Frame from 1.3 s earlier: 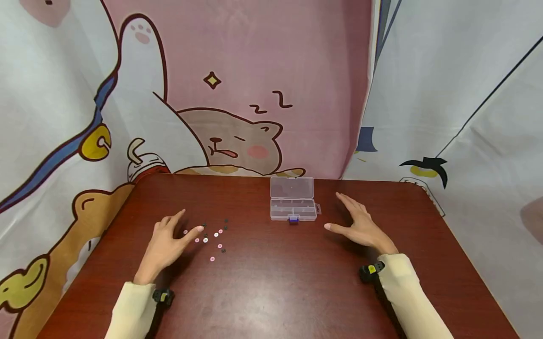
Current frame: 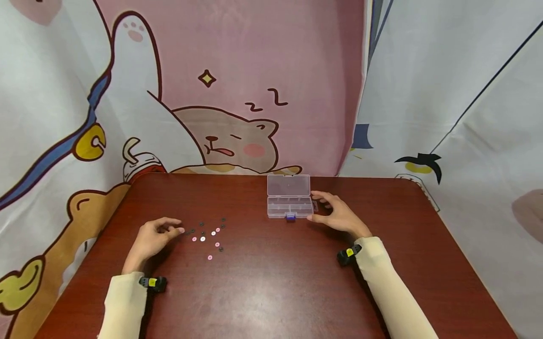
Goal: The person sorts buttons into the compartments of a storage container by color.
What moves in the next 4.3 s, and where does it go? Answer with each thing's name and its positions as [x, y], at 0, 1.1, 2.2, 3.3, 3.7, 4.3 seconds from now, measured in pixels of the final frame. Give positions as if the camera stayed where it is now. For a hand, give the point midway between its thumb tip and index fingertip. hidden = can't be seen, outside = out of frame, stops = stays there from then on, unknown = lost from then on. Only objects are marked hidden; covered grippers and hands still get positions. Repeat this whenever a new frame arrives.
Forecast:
pink button: [182, 230] [183, 231] [183, 232] [187, 229] [194, 228] [201, 225]
left hand: [187, 226] [188, 230] [187, 232] [192, 230] [198, 228] [206, 226]

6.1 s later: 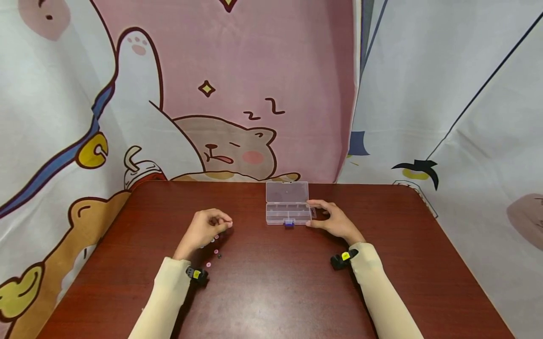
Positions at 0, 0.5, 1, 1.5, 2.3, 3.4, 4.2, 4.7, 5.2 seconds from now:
pink button: [230, 224] [239, 221] [248, 219] [256, 216] [268, 211] [270, 211] [272, 221] stops
left hand: [237, 224] [245, 221] [256, 220] [264, 216] [274, 212] [277, 211] [270, 209] [259, 213] [246, 218]

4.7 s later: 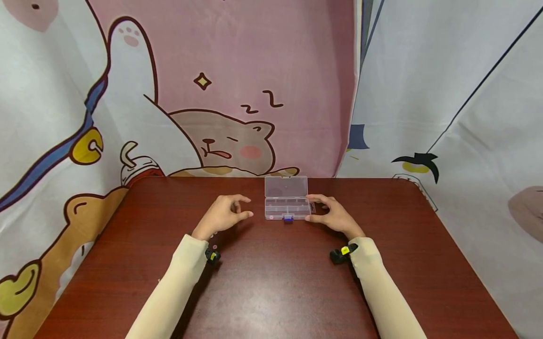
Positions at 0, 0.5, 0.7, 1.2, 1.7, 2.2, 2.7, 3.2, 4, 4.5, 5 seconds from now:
left hand: [257, 208] [245, 213] [240, 215] [223, 216] [206, 218] [198, 222] [192, 232] [191, 235] stops

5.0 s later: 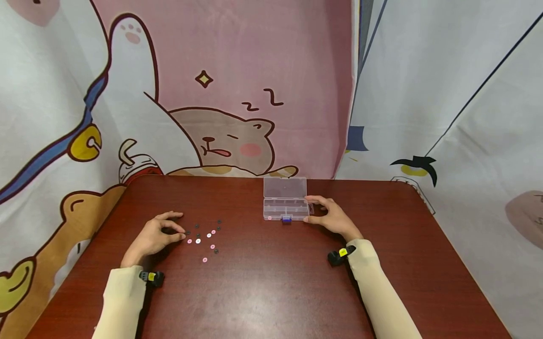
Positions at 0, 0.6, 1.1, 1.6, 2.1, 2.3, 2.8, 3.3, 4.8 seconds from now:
black button: [185, 234] [185, 235] [185, 234] [189, 225] [192, 223] [195, 223] [204, 219] [215, 215] [245, 208]
left hand: [188, 236] [189, 237] [189, 236] [192, 228] [195, 224] [198, 224] [207, 220] [220, 216] [251, 209]

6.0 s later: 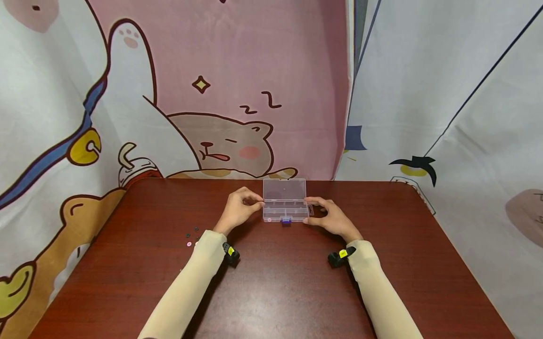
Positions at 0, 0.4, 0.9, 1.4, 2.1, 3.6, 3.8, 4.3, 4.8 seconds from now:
left hand: [269, 203] [272, 201] [273, 200] [268, 199] [247, 202] [197, 229] [195, 233] [192, 235] [192, 236]

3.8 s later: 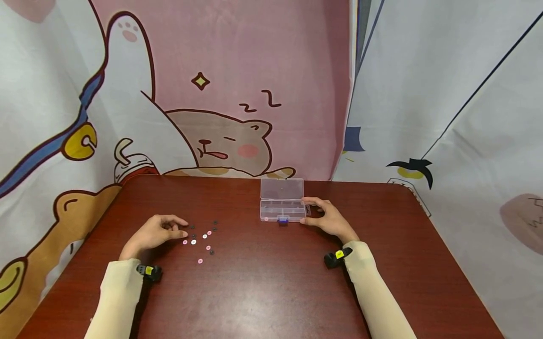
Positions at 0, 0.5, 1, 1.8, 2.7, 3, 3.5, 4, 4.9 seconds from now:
black button: [184, 234] [184, 234] [185, 232] [189, 227] [209, 214] [217, 209] [232, 206] [243, 203] [261, 200]
left hand: [191, 231] [189, 233] [188, 234] [192, 229] [213, 215] [220, 211] [235, 207] [248, 204] [266, 202]

